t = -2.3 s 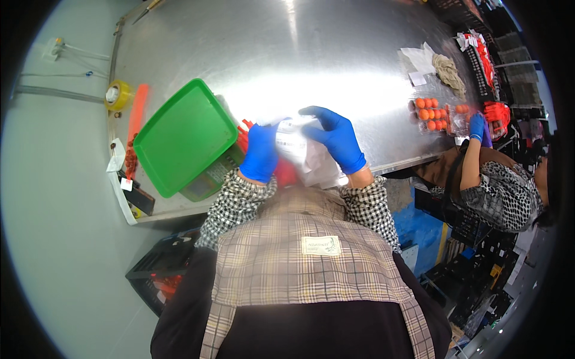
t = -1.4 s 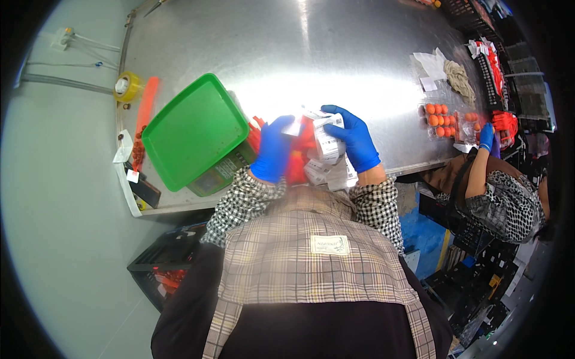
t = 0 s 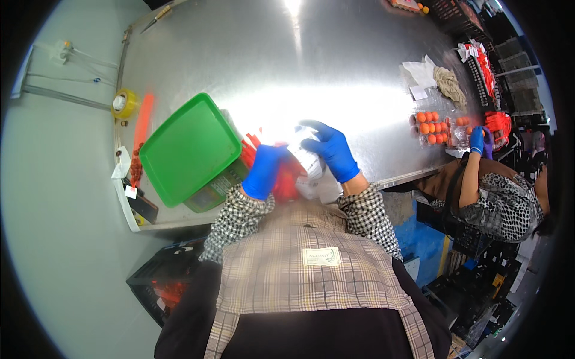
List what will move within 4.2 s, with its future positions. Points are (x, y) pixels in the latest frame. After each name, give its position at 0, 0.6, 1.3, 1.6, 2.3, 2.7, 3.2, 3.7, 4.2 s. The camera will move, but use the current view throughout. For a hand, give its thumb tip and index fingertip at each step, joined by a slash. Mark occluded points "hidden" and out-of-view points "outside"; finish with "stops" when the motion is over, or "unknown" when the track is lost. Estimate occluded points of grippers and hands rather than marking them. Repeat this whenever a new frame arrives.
strip of white printed labels: (308, 160) (309, 154) (306, 157) (309, 161) (317, 162) (346, 163) (319, 178) (323, 179) (327, 171)
bunch of red mesh bags with white tags: (286, 175) (285, 175) (284, 175) (284, 175) (290, 161) (295, 171) (296, 175) (298, 176) (301, 171)
left hand: (290, 150)/(295, 152) (292, 150)/(296, 134) (292, 140)/(292, 126) (287, 143)/(288, 129) (279, 136)/(286, 126) (286, 134)/(294, 128) (297, 145)/(301, 144) (291, 147)/(298, 145) (299, 150)/(307, 143)
right hand: (303, 143)/(300, 124) (307, 139)/(312, 112) (301, 147)/(305, 122) (313, 162)/(311, 140) (328, 147)/(323, 145) (363, 146)/(355, 135) (324, 155)/(314, 151) (325, 155)/(321, 147) (329, 146)/(328, 136)

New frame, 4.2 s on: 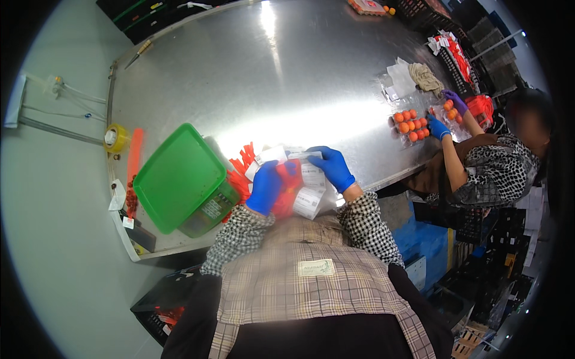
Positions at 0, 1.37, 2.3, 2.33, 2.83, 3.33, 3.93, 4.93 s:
left hand: (281, 167)/(288, 159) (283, 160)/(287, 156) (287, 158)/(286, 148) (287, 158)/(286, 147) (286, 157)/(287, 149) (288, 157)/(289, 149) (286, 161)/(285, 154) (275, 158)/(283, 156)
right hand: (309, 159)/(307, 151) (309, 157)/(306, 157) (306, 157)/(304, 159) (306, 157)/(304, 158) (307, 159)/(305, 159) (306, 159)/(306, 161) (312, 169)/(312, 163) (303, 155)/(299, 151)

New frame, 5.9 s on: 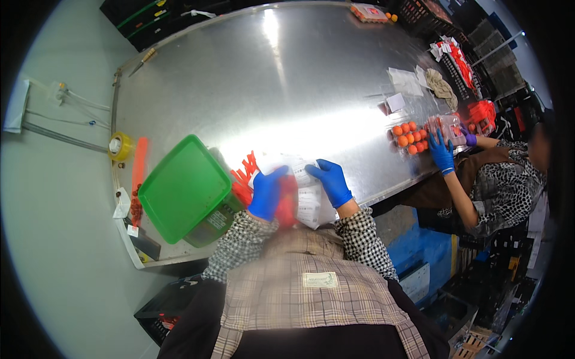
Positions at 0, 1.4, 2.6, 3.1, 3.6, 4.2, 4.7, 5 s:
strip of white printed labels: (308, 190) (308, 190) (315, 202) (328, 198) (304, 194) (321, 188) (308, 189) (302, 194)
bunch of red mesh bags with white tags: (287, 197) (290, 192) (290, 193) (295, 192) (287, 204) (292, 198) (289, 201) (287, 209)
left hand: (283, 171)/(285, 165) (288, 165)/(288, 156) (273, 165)/(270, 156) (274, 169)/(282, 164) (286, 174)/(290, 160) (283, 170)/(287, 164) (287, 176)/(289, 166) (287, 170)/(290, 163)
right hand: (309, 168)/(308, 168) (308, 160)/(307, 161) (316, 182)/(310, 175) (331, 166)/(330, 161) (305, 168)/(303, 161) (317, 164)/(315, 164) (309, 165)/(307, 159) (301, 170)/(299, 164)

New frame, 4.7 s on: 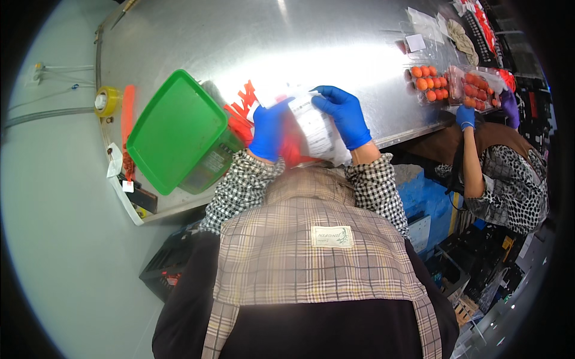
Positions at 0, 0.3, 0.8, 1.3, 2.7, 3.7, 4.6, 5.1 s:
strip of white printed labels: (314, 126) (306, 132) (307, 127) (307, 126) (308, 131) (301, 124) stops
bunch of red mesh bags with white tags: (291, 139) (288, 150) (291, 138) (291, 137) (287, 147) (289, 154) stops
left hand: (289, 109)/(292, 98) (289, 104)/(292, 96) (289, 107)/(291, 96) (288, 104)/(292, 94) (283, 111)/(287, 100) (282, 100)/(288, 88) stops
right hand: (316, 99)/(313, 91) (306, 105)/(303, 97) (307, 98)/(308, 105) (306, 97)/(310, 105) (309, 110)/(306, 100) (304, 93)/(302, 91) stops

